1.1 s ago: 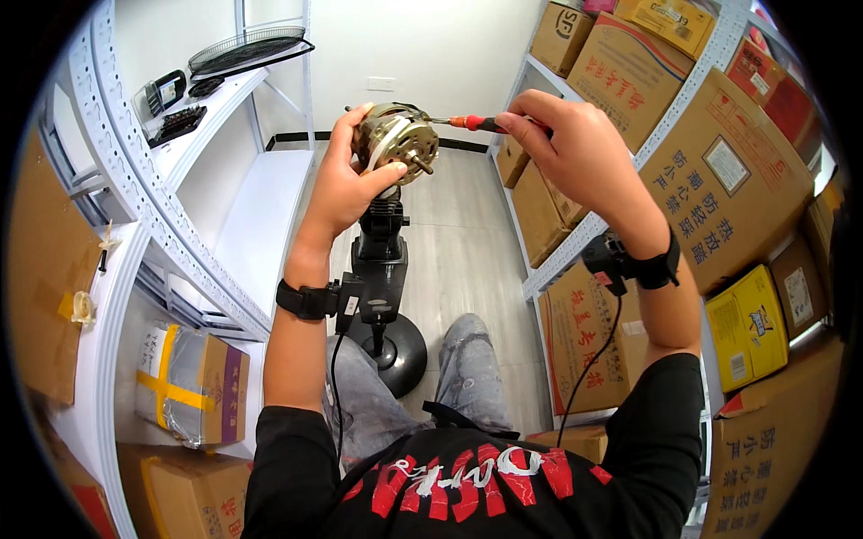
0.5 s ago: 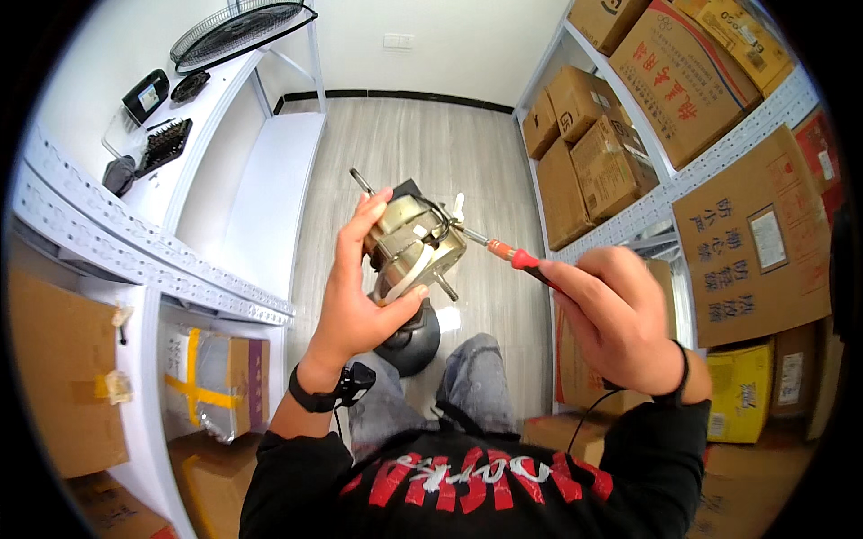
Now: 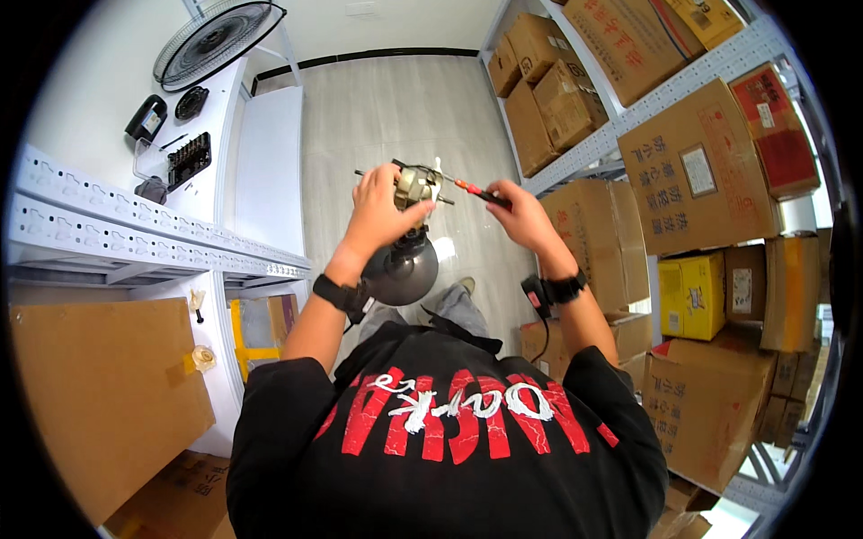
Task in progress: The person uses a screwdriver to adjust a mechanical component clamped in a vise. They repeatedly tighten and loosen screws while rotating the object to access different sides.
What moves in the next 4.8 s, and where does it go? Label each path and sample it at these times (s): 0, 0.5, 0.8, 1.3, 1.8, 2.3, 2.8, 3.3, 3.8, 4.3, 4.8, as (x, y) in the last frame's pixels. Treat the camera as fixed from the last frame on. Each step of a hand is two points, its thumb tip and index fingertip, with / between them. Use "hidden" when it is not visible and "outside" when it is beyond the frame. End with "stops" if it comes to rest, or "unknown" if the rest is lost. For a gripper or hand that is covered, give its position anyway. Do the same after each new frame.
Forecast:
red and black screwdriver: (475, 190) (471, 186) (466, 187) (461, 185) (456, 185) (465, 187) stops
left hand: (428, 207)/(400, 173) (419, 178)/(401, 160) (419, 187)/(401, 171) (416, 192)/(404, 174) (414, 189)/(400, 176) (407, 171)/(406, 174) (414, 176)/(411, 180) stops
right hand: (488, 208)/(489, 196) (479, 189)/(487, 195) (474, 193)/(482, 194) (472, 192)/(479, 190) (466, 192)/(470, 188) (472, 188)/(474, 187) stops

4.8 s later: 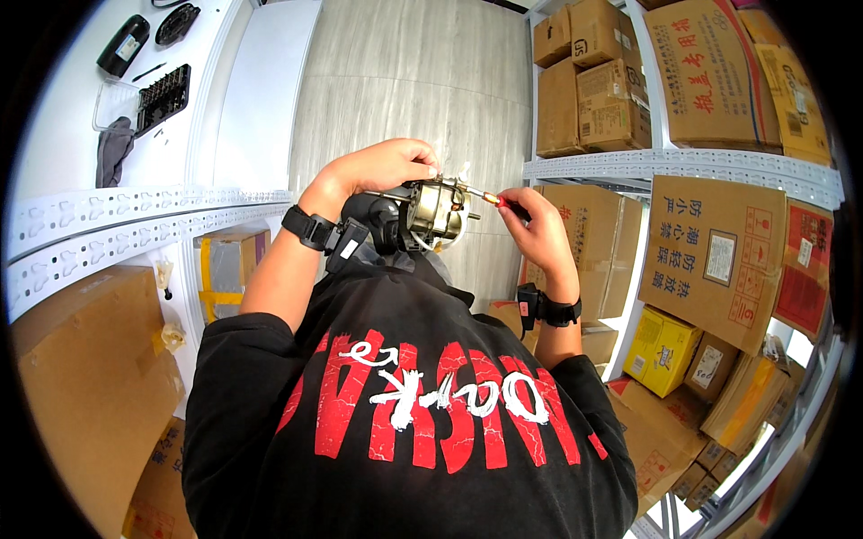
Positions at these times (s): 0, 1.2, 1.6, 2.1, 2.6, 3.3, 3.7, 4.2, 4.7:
red and black screwdriver: (496, 201) (495, 202) (500, 203) (511, 204) (519, 200) (515, 171) (507, 171) (509, 230) (406, 366)
left hand: (434, 172)/(433, 180) (433, 175)/(433, 175) (411, 149)/(414, 151) (305, 144)/(310, 143) (277, 277)/(280, 279) (313, 339)/(314, 338) (347, 370)/(346, 368) (419, 341)/(383, 309) (390, 396)/(395, 378)
right hand: (502, 209)/(504, 199) (500, 210)/(502, 200) (506, 212)/(506, 201) (511, 217)/(511, 202) (515, 210)/(516, 197) (514, 180)/(514, 168) (510, 180)/(506, 169) (513, 241)/(502, 227) (419, 370)/(403, 358)

